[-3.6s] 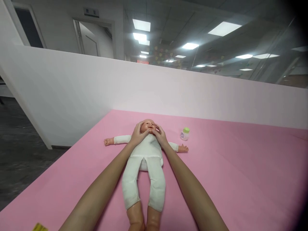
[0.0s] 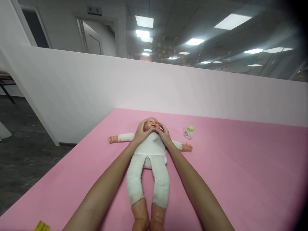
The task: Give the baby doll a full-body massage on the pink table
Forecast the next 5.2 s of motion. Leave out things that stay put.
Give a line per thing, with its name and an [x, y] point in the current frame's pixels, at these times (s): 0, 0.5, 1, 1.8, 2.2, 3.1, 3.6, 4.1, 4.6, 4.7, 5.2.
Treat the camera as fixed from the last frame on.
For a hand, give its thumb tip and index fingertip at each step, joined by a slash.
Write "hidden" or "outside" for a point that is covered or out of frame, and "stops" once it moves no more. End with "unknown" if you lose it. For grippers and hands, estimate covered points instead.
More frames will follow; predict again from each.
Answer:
left hand: [152, 128]/[149, 121] [153, 128]/[149, 119] [153, 126]/[148, 118] [153, 126]/[148, 117] [152, 124]/[148, 117] [151, 125]/[147, 118] [152, 126]/[147, 118] [152, 127]/[147, 119] [152, 127]/[147, 119] [151, 127]/[147, 119] [152, 119]/[147, 112]
right hand: [156, 128]/[157, 122] [156, 127]/[157, 121] [155, 126]/[157, 120] [155, 125]/[158, 119] [155, 124]/[158, 119] [156, 125]/[157, 120] [164, 126]/[164, 119] [179, 139]/[175, 136] [180, 140]/[177, 143] [181, 141]/[178, 143] [188, 137]/[185, 139]

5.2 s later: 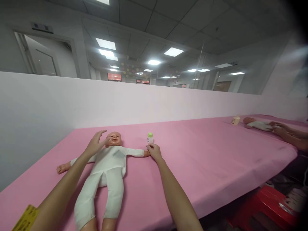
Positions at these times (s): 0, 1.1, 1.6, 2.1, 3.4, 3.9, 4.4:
left hand: [110, 137]/[107, 131] [138, 135]/[142, 136] [138, 135]/[144, 136] unknown
right hand: [148, 145]/[146, 147] [148, 137]/[149, 130] [148, 136]/[149, 132] [141, 139]/[142, 145] [111, 166]/[111, 155] [110, 168]/[104, 162] [111, 167]/[108, 157]

